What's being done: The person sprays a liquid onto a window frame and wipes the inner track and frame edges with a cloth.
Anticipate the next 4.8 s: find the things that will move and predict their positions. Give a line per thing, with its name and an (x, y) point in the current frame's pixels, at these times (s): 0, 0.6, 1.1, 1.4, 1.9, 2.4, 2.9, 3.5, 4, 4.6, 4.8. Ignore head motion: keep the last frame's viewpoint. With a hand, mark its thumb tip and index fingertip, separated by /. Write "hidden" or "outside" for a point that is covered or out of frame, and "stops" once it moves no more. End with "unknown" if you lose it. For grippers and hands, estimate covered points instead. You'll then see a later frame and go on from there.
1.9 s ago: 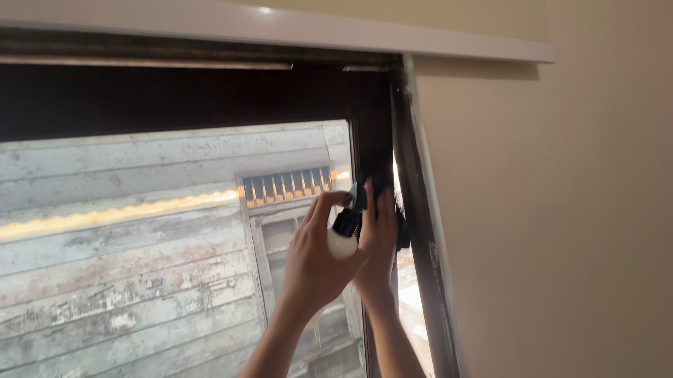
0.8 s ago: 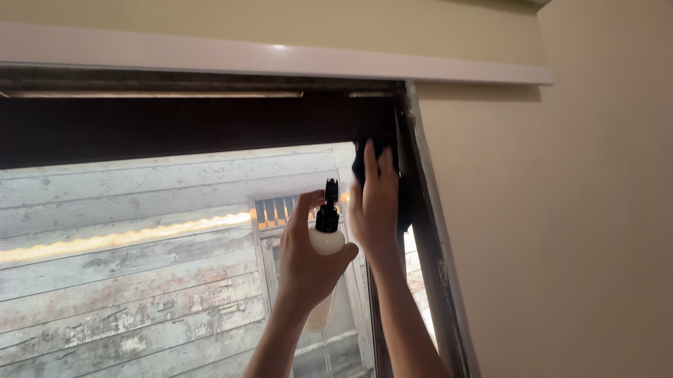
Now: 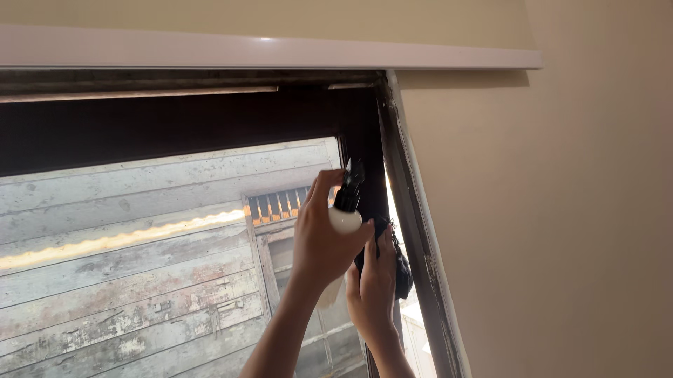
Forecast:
white spray bottle with black nozzle: (342, 228) (300, 231) (297, 249) (296, 249) (290, 253) (297, 240) (315, 204) (250, 224) (232, 238) (244, 204) (246, 198)
black cleaning cloth: (387, 257) (370, 173) (370, 189) (366, 161) (379, 128) (378, 144) (377, 144) (345, 130) (323, 122) (321, 119) (350, 120)
left hand: (369, 224)/(347, 177) (328, 230)/(298, 177) (325, 247)/(292, 196) (323, 250)/(290, 202) (317, 248)/(287, 201) (322, 239)/(299, 188) (341, 207)/(319, 154) (284, 215)/(250, 167) (267, 229)/(230, 180) (277, 198)/(246, 136) (278, 193)/(250, 138)
right hand: (352, 261)/(374, 224) (343, 170)/(356, 130) (347, 194)/(349, 156) (359, 173)/(357, 132) (348, 108)/(364, 83) (345, 142)/(360, 110) (346, 142)/(365, 110) (321, 139)/(324, 114) (307, 136)/(306, 99) (304, 134)/(290, 98) (320, 123)/(321, 90)

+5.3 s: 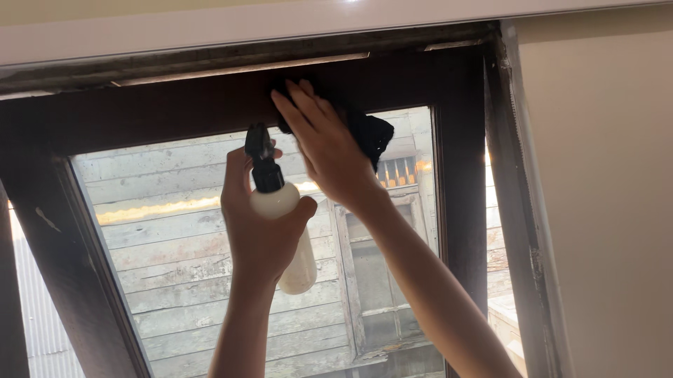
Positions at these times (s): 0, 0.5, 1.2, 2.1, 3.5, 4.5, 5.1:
white spray bottle with black nozzle: (279, 210) (266, 217) (270, 191) (220, 233) (171, 244) (137, 260) (111, 242)
black cleaning cloth: (339, 121) (349, 115) (417, 102) (331, 107) (289, 125) (232, 123) (212, 124)
left hand: (311, 205)/(275, 154) (299, 211)/(263, 162) (304, 182)/(268, 138) (255, 225)/(215, 181) (209, 226)/(157, 181) (175, 240)/(112, 186) (155, 216)/(94, 160)
right hand: (312, 136)/(290, 95) (325, 132)/(315, 92) (379, 99)/(381, 60) (289, 109)/(283, 66) (249, 124)/(226, 79) (201, 135)/(174, 87) (174, 141)/(128, 89)

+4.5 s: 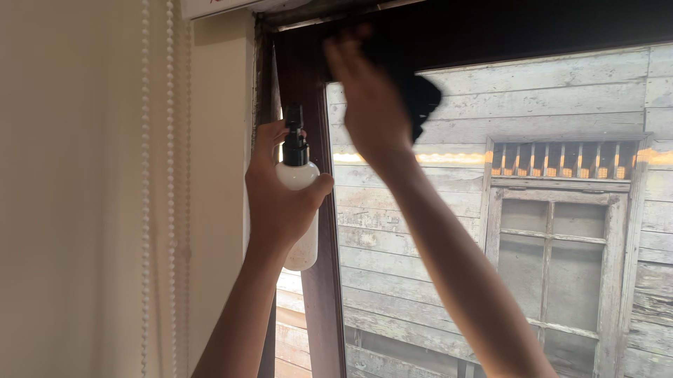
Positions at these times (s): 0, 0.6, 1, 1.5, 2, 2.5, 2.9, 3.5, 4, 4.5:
white spray bottle with black nozzle: (299, 189) (285, 170) (264, 196) (250, 193) (261, 168) (264, 200) (260, 214) (266, 223) (273, 222) (273, 220)
black cleaning cloth: (391, 80) (373, 81) (366, 81) (334, 87) (369, 83) (329, 56) (326, 67) (342, 88) (340, 124) (348, 126)
left hand: (326, 180)/(291, 128) (315, 157)/(283, 105) (293, 176)/(260, 130) (276, 183)/(253, 137) (290, 157)/(269, 119) (290, 184)/(269, 138) (284, 205)/(265, 159) (292, 218)/(274, 171) (302, 215)/(280, 168) (302, 208)/(280, 171)
right hand: (362, 91)/(347, 45) (339, 97)/(313, 48) (324, 85)/(309, 37) (311, 97)/(287, 49) (325, 84)/(304, 37) (294, 76)/(263, 36) (288, 77)/(253, 52) (324, 122)/(293, 101) (318, 148)/(280, 132) (327, 147)/(291, 136)

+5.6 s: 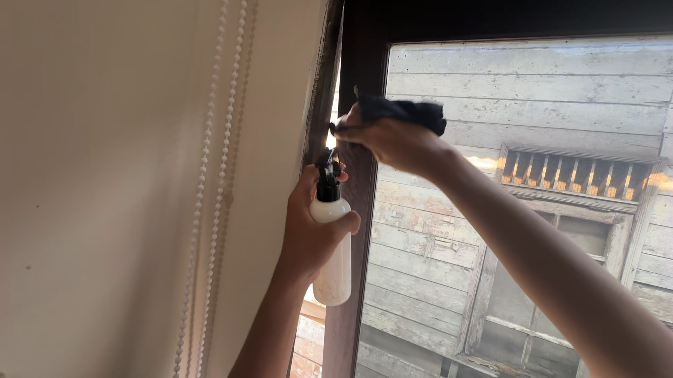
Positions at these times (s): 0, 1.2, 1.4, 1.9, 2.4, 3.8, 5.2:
white spray bottle with black nozzle: (330, 227) (322, 256) (329, 265) (327, 267) (326, 274) (338, 269) (321, 317)
black cleaning cloth: (393, 114) (378, 181) (393, 154) (374, 183) (377, 169) (383, 274) (361, 219)
left hand: (355, 225)/(342, 176) (349, 251)/(330, 210) (354, 260)/(337, 215) (353, 262)/(339, 219) (352, 267)/(337, 222) (362, 262)/(343, 232) (343, 313)/(334, 268)
right hand: (363, 139)/(335, 137) (349, 179)/(347, 170) (350, 161)/(332, 155) (345, 203)/(340, 200) (340, 191)/(338, 184) (383, 275)/(377, 260) (337, 229)/(338, 227)

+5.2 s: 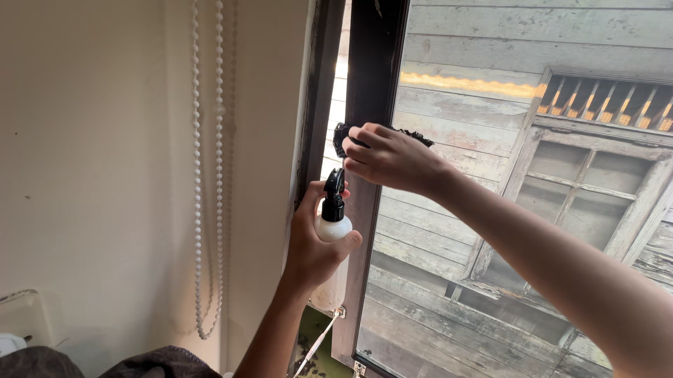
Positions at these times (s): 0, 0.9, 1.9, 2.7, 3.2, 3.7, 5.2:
white spray bottle with black nozzle: (331, 239) (333, 249) (330, 258) (327, 266) (326, 274) (339, 284) (329, 303)
black cleaning cloth: (376, 139) (374, 119) (366, 163) (376, 164) (376, 218) (382, 165) (373, 203)
left hand: (354, 236)/(345, 191) (354, 246)/(347, 202) (350, 254)/(336, 214) (347, 263)/(337, 220) (345, 268)/(335, 228) (359, 275)/(346, 246) (350, 298)/(337, 257)
right hand: (349, 151)/(351, 148) (358, 125)/(351, 127) (345, 179)/(338, 181) (354, 176)/(355, 176) (368, 238)/(356, 234) (357, 181)/(356, 174) (358, 199)/(356, 198)

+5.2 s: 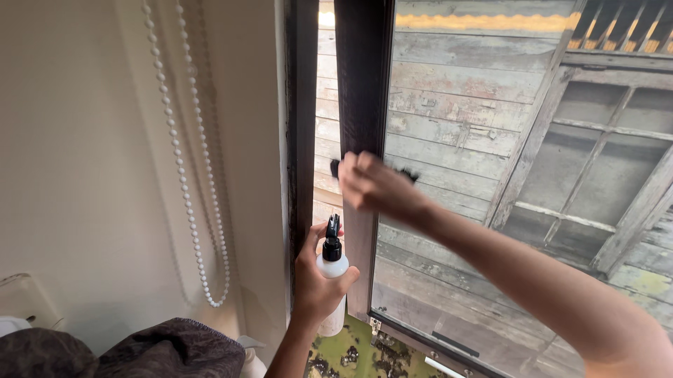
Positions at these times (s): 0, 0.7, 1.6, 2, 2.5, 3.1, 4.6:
white spray bottle with black nozzle: (331, 275) (339, 259) (344, 272) (357, 286) (345, 301) (344, 310) (346, 318)
black cleaning cloth: (371, 170) (369, 149) (374, 153) (387, 164) (372, 191) (378, 182) (374, 210)
left hand: (352, 269)/(336, 229) (360, 253)/(345, 217) (363, 271)/(348, 232) (373, 277)/(358, 253) (362, 293)/(345, 261) (360, 304)/(346, 270) (363, 310)/(344, 277)
right hand: (355, 167)/(352, 166) (346, 164)/(341, 160) (360, 178)/(350, 171) (366, 183)/(362, 175) (359, 206)/(356, 203) (359, 193)/(357, 194) (365, 224)/(361, 221)

